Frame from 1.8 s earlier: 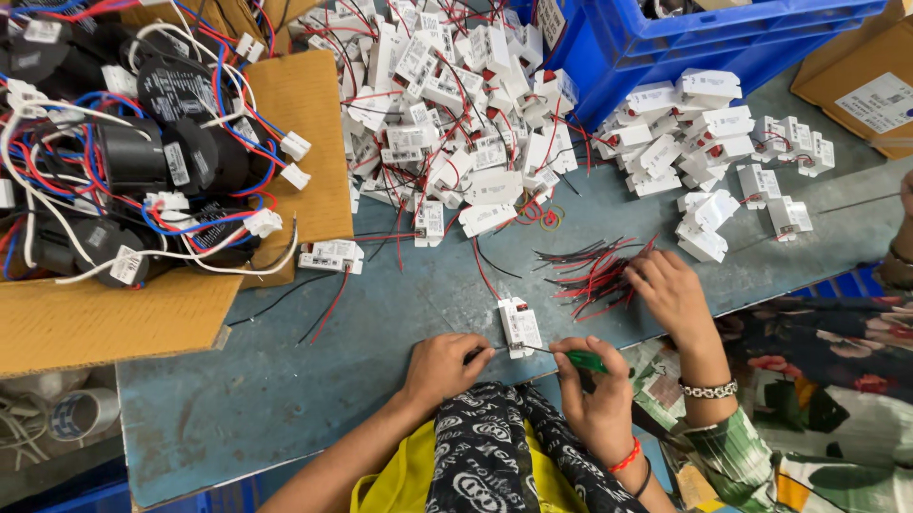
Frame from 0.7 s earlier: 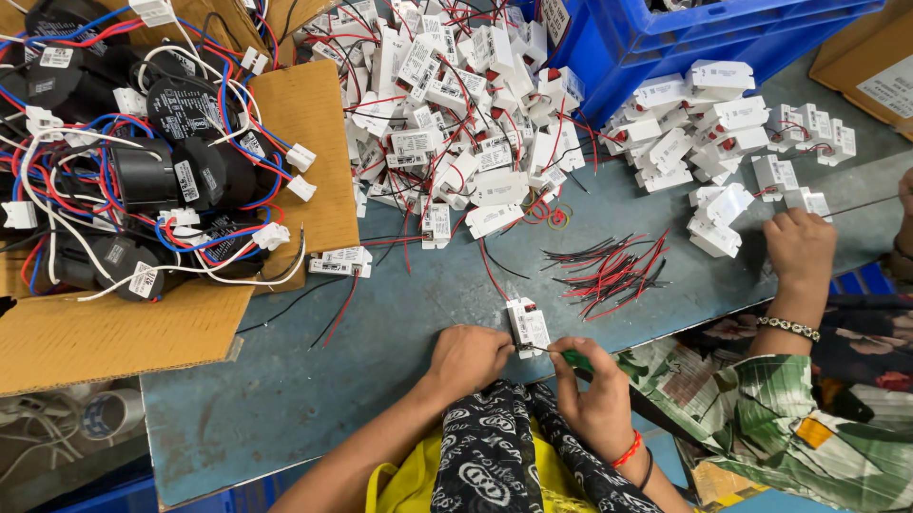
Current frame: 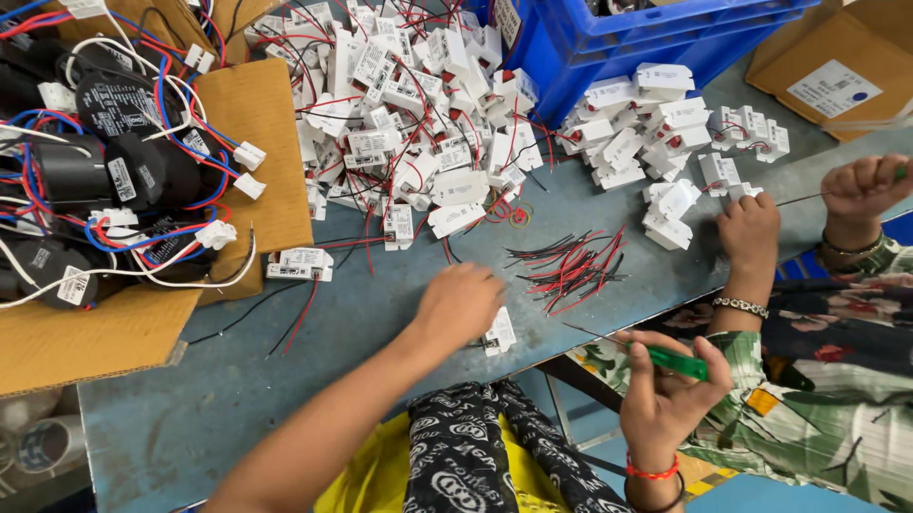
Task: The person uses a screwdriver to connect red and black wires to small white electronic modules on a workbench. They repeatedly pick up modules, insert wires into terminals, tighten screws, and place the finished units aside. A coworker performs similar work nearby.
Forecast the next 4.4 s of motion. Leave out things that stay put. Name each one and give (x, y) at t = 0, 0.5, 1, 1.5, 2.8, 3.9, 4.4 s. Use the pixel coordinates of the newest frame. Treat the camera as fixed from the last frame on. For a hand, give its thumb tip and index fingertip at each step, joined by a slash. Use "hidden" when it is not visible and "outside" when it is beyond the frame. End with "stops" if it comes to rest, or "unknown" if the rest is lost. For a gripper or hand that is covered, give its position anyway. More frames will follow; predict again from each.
green-handled screwdriver: (665, 358) (670, 400) (638, 373) (616, 356) (562, 358) (562, 358) (554, 364)
short red wire: hidden hidden (546, 262) (436, 368) hidden hidden hidden
left hand: (498, 303)/(490, 297) (564, 269)/(557, 267) (536, 278)/(530, 273) (422, 377)/(418, 364) (493, 349)/(483, 348) (490, 356)/(481, 352) (485, 357)/(483, 354)
right hand: (636, 347)/(694, 341) (639, 390)/(695, 380) (611, 368)/(663, 352) (590, 354)/(633, 334) (541, 359)/(573, 335) (539, 357)/(570, 337) (534, 361)/(560, 340)

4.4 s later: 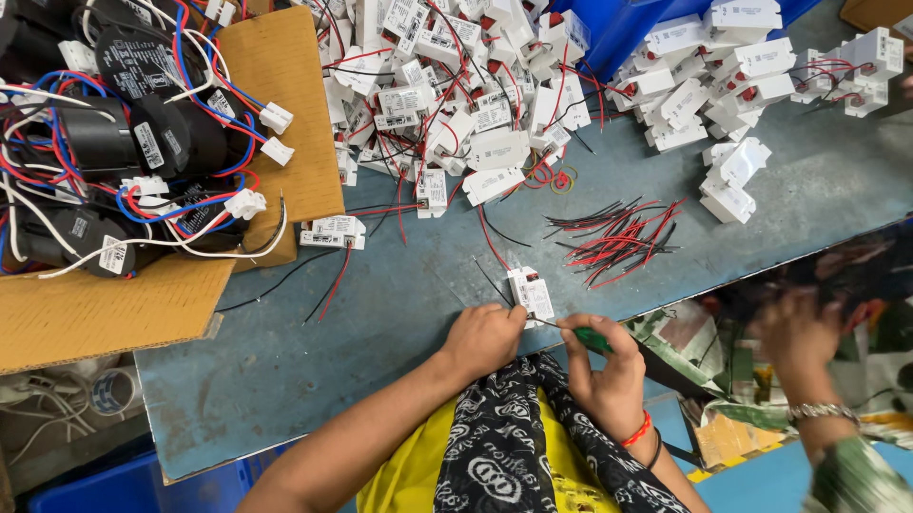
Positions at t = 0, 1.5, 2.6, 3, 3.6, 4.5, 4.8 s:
green-handled screwdriver: (589, 338) (569, 298) (572, 297) (571, 293) (594, 296) (569, 311) (562, 315)
white electronic module with wires: (531, 295) (462, 63) hidden hidden hidden hidden hidden
left hand: (515, 326)/(512, 324) (437, 122)/(431, 113) (496, 324)/(483, 284) (493, 326)/(485, 277) (683, 325)/(714, 282) (693, 74)/(692, 54) (682, 120)/(689, 54)
right hand: (567, 333)/(597, 313) (533, 305)/(553, 262) (547, 291)/(559, 271) (546, 291)/(557, 272) (632, 146)/(624, 86) (867, 300)/(874, 272) (719, 326)/(693, 304)

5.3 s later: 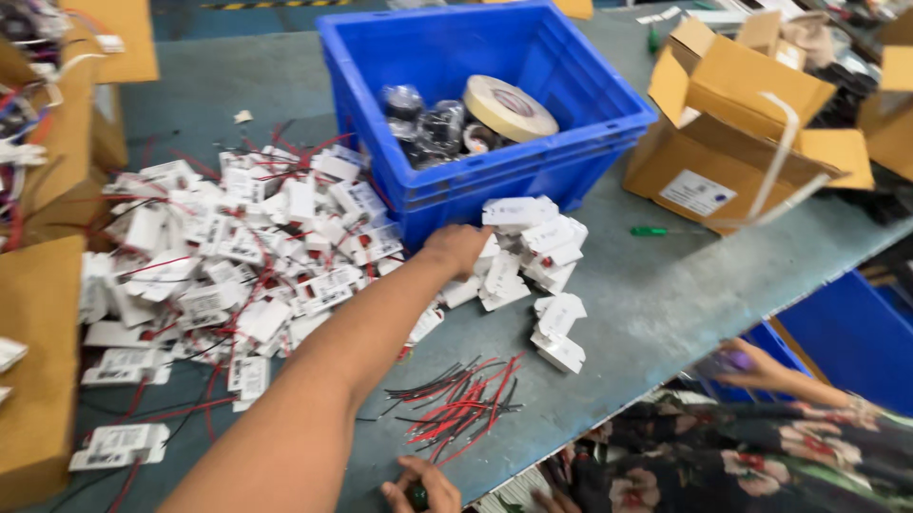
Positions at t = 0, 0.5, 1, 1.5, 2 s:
green-handled screwdriver: (417, 494) (424, 480) (376, 500) (412, 504) hidden
bunch of white modules: (482, 254) (448, 302) (300, 479) outside outside
white electronic module: hidden (469, 328) (333, 472) (383, 490) (365, 490)
left hand: (464, 276)/(486, 232) (451, 360)/(480, 288) (316, 489)/(338, 450) outside/(319, 498) outside
right hand: (387, 482)/(405, 458) (393, 477)/(406, 451) (347, 507)/(367, 455) (374, 501)/(402, 464) (357, 508)/(384, 476)

